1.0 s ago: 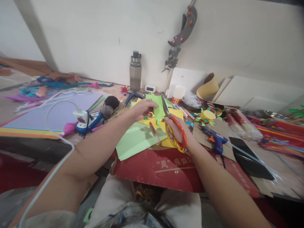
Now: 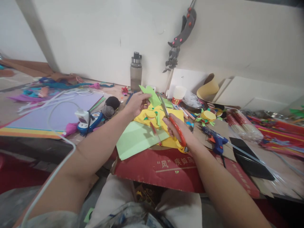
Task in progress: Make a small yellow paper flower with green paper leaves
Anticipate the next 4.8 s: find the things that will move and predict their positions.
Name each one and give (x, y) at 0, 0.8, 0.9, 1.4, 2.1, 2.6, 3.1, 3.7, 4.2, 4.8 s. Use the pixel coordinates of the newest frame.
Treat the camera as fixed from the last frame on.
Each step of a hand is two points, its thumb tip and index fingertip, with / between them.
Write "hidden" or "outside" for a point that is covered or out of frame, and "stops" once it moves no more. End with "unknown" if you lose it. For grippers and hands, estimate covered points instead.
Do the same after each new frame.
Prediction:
small green paper leaf piece: (152, 96) (151, 95) (151, 95) (151, 95) (151, 94) (153, 96) (155, 99) (157, 104) (159, 110) (154, 97)
left hand: (153, 96)/(149, 96) (153, 96)/(151, 97) (153, 96)/(151, 97) (154, 96)/(151, 96) (154, 97)/(150, 96) (156, 99)/(154, 99) (157, 101)/(156, 101) (160, 103)/(156, 103) (162, 105)/(157, 106) (154, 97)/(151, 98)

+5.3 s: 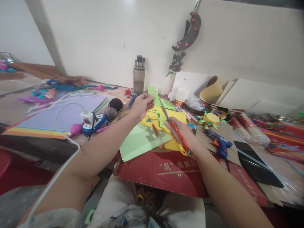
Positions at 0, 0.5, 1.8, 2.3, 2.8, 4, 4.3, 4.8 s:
small green paper leaf piece: (154, 95) (154, 95) (156, 94) (156, 94) (157, 95) (160, 100) (159, 101) (157, 104)
left hand: (155, 96)/(151, 97) (156, 96)/(152, 99) (158, 98)/(154, 101) (159, 98)/(154, 100) (161, 98)/(155, 102) (164, 102)/(158, 106) (164, 102)/(158, 107) (161, 104)/(156, 106)

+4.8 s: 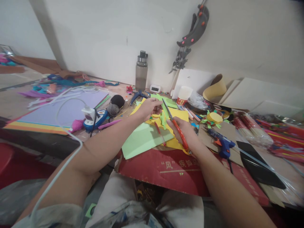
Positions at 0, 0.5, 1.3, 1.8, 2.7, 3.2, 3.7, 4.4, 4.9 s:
red and yellow handled scissors: (174, 124) (177, 125) (175, 131) stops
small green paper leaf piece: (160, 102) (148, 89) (150, 90) (147, 89) (163, 104) (164, 105) (163, 106) (164, 101) (164, 98)
left hand: (164, 102)/(159, 104) (153, 93)/(148, 94) (158, 95)/(153, 96) (154, 93)/(151, 94) (164, 101)/(156, 104) (166, 108)/(157, 108) (165, 107)/(157, 106) (167, 107)/(159, 106) (168, 107)/(161, 106)
right hand: (165, 120)/(172, 128) (175, 123)/(178, 122) (172, 116)/(172, 112) (160, 112)/(159, 109) (167, 106)/(166, 106) (166, 106)/(164, 108) (167, 105)/(164, 109) stops

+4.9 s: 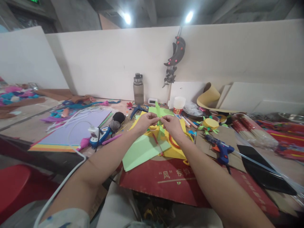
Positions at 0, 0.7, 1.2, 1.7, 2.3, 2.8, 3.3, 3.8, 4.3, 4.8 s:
red and yellow handled scissors: (173, 141) (173, 141) (173, 141) (174, 134) (177, 123) (165, 129) stops
small green paper leaf piece: (158, 111) (159, 119) (159, 119) (151, 115) (151, 114) (149, 111) (151, 112) (154, 114) stops
left hand: (162, 119)/(156, 118) (161, 117)/(155, 120) (160, 117)/(155, 117) (156, 113)/(152, 115) (155, 111)/(151, 114) (152, 107)/(149, 113) (151, 107)/(150, 112) (154, 110)/(151, 114) (153, 109)/(150, 114) (156, 110)/(152, 116)
right hand: (161, 119)/(161, 123) (159, 120)/(160, 124) (162, 117)/(161, 120) (172, 133)/(177, 132) (172, 126)/(173, 115) (158, 128)/(163, 124) (157, 129)/(160, 128) stops

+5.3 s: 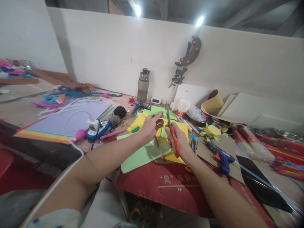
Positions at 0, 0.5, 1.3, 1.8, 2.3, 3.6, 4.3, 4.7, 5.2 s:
red and yellow handled scissors: (171, 129) (173, 129) (177, 144) stops
small green paper leaf piece: (162, 115) (161, 116) (165, 121) (166, 119) (169, 119) (169, 118) (166, 114) stops
left hand: (165, 110)/(160, 117) (165, 111)/(161, 117) (174, 124)/(165, 129) (173, 122)/(166, 125) (173, 123)/(171, 122) (174, 125)/(165, 123) (174, 123)/(165, 124) stops
right hand: (163, 129)/(166, 130) (167, 126)/(171, 128) (172, 125)/(171, 125) (171, 125)/(171, 127) (170, 127)/(172, 128) (166, 127)/(170, 131) (169, 123)/(171, 130) (168, 126)/(171, 131) (167, 126)/(170, 131)

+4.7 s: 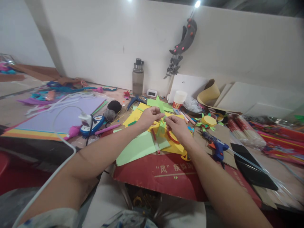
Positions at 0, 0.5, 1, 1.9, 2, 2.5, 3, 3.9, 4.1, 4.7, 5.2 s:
left hand: (169, 115)/(160, 115) (169, 113)/(160, 114) (163, 109)/(162, 114) (167, 113)/(161, 117) (167, 112)/(162, 116) (167, 111)/(162, 115) (168, 111)/(162, 116) (168, 111)/(161, 116) (167, 112)/(161, 117) (169, 113)/(162, 116) (167, 111)/(160, 114)
right hand: (163, 118)/(166, 123) (162, 118)/(166, 123) (165, 118)/(168, 122) (165, 117)/(168, 122) (165, 117)/(167, 122) (169, 112)/(167, 119) (164, 117)/(167, 121) (167, 113)/(167, 121) (166, 114)/(168, 122) (167, 116)/(168, 122) (169, 115)/(168, 119)

